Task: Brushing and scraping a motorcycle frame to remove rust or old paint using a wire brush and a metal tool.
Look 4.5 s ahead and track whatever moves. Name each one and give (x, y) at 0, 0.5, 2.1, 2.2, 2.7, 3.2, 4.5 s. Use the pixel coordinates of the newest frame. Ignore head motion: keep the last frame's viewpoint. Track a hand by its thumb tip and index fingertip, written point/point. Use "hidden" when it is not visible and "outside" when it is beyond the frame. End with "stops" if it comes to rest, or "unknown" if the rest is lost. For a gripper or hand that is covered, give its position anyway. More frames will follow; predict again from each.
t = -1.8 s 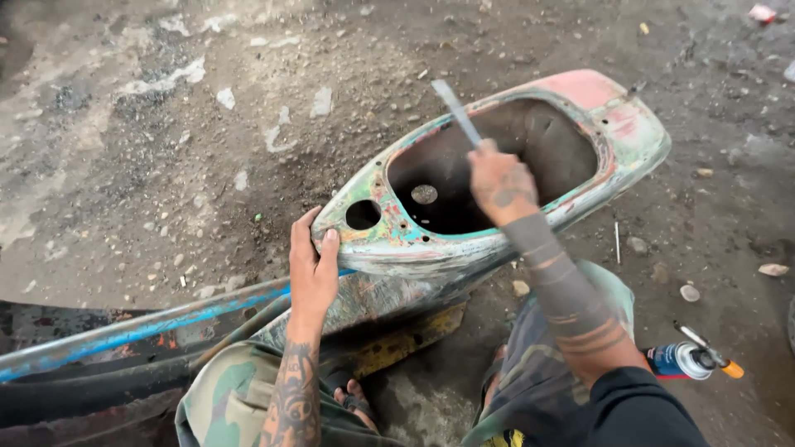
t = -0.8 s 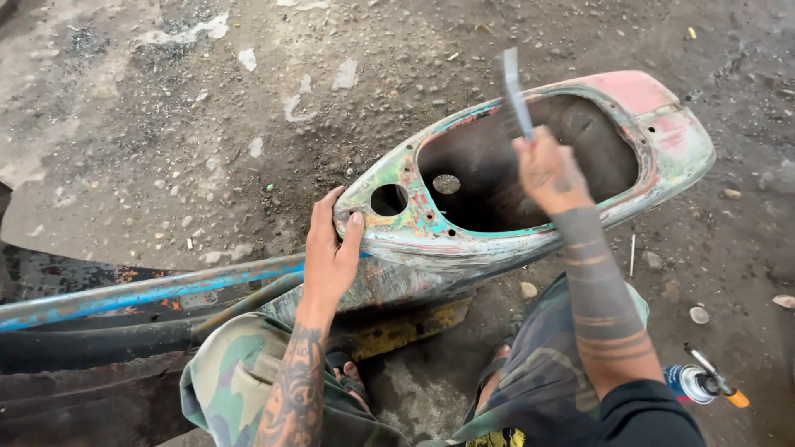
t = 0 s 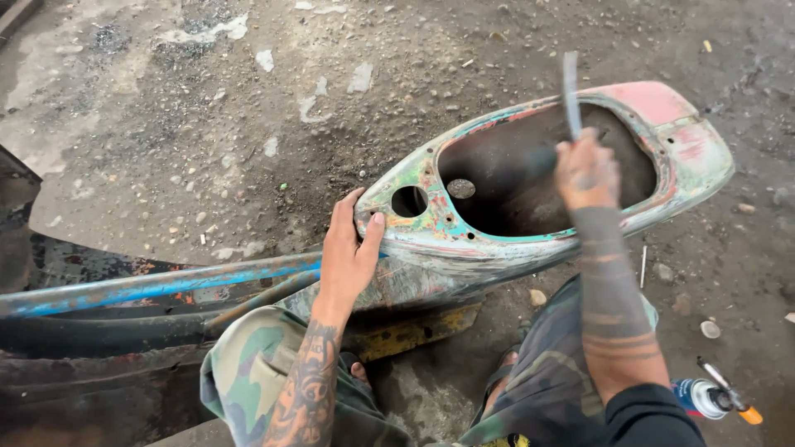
wire brush with red handle: (574, 120) (537, 131) (485, 131) (480, 138) (613, 76) (494, 7) (418, 147)
left hand: (377, 213)/(362, 188) (378, 214)/(365, 189) (362, 245)/(348, 204) (362, 245)/(346, 205) (404, 274)/(368, 228) (481, 371)/(482, 315) (497, 280)/(542, 236)
right hand: (561, 147)/(577, 153) (532, 162)/(549, 164) (492, 151)/(505, 159) (485, 159)/(503, 175) (616, 56)/(596, 97) (550, 41)/(532, 36) (403, 125)/(436, 126)

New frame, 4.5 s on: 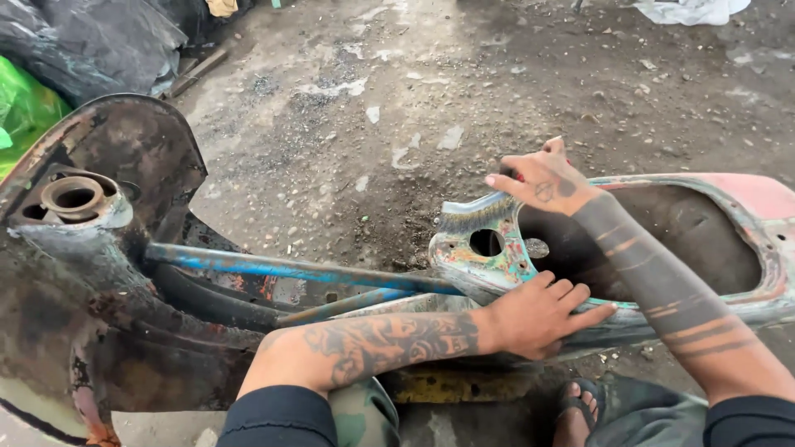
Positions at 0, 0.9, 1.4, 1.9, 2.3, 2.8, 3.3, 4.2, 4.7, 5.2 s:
wire brush with red handle: (499, 202) (508, 231) (507, 236) (519, 236) (518, 246) (506, 230) (513, 222) (519, 229) (513, 230) (506, 225)
left hand: (558, 344)/(612, 306) (547, 348)/(590, 336) (547, 355)/(585, 344) (555, 357)/(586, 349) (556, 359)/(592, 346) (548, 345)/(578, 335) (548, 346)/(580, 337) (559, 357)/(596, 342) (556, 358)/(589, 347) (563, 360)/(602, 342)
right hand: (489, 181)/(518, 187) (507, 200)/(534, 203) (503, 208)/(529, 205) (520, 210)/(540, 204) (515, 221)/(535, 217) (503, 207)/(522, 204) (510, 201)/(535, 202) (516, 204)/(544, 209) (509, 207)/(531, 206) (505, 206)/(523, 212)

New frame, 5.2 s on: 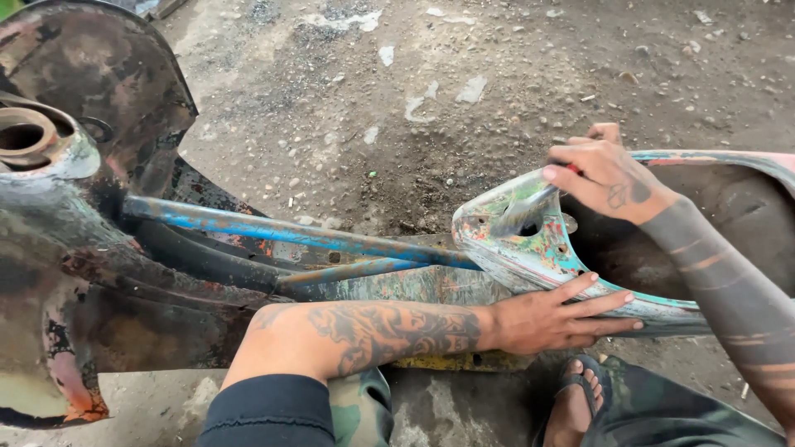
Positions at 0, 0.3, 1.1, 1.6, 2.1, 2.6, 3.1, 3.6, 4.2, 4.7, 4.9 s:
wire brush with red handle: (539, 195) (530, 198) (534, 186) (524, 190) (510, 215) (493, 227) (503, 219) (485, 219) (511, 190) (529, 175) (514, 193)
left hand: (582, 346)/(630, 332) (569, 343)/(605, 337) (559, 334)/(592, 326) (562, 335)/(597, 324) (565, 343)/(608, 336) (563, 346)/(612, 334) (572, 343)/(628, 328) (581, 343)/(634, 324) (583, 343)/(634, 325) (577, 343)/(624, 329) (576, 343)/(629, 328)
right hand: (542, 173)/(560, 180) (534, 175)/(566, 165) (537, 164)/(568, 160) (533, 167)/(554, 156) (519, 186)/(542, 174) (506, 192)/(532, 187) (510, 188)/(541, 183) (489, 195)/(522, 184) (515, 166)/(549, 166) (536, 153)/(569, 159) (528, 168)/(553, 169)

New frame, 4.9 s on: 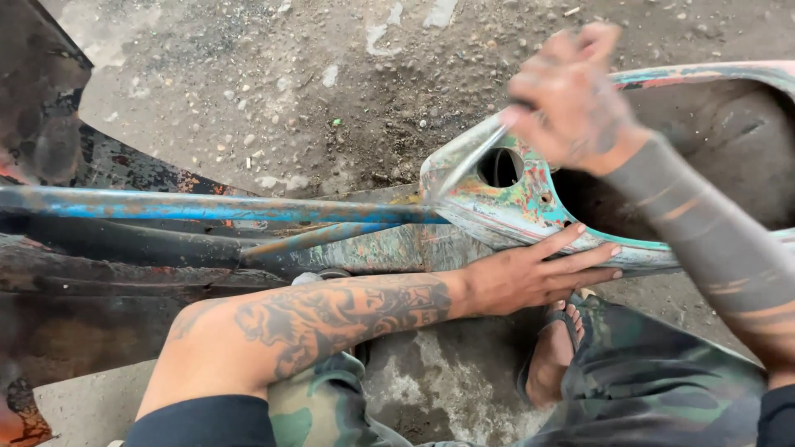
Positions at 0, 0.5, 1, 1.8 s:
wire brush with red handle: (487, 143) (485, 143) (452, 170) (519, 95)
left hand: (559, 300)/(615, 282) (556, 302)/(612, 282) (546, 303)/(600, 286) (524, 311)/(568, 293)
right hand: (502, 110)/(531, 109) (497, 114)/(529, 110) (466, 132)/(501, 123) (520, 77)/(550, 86)

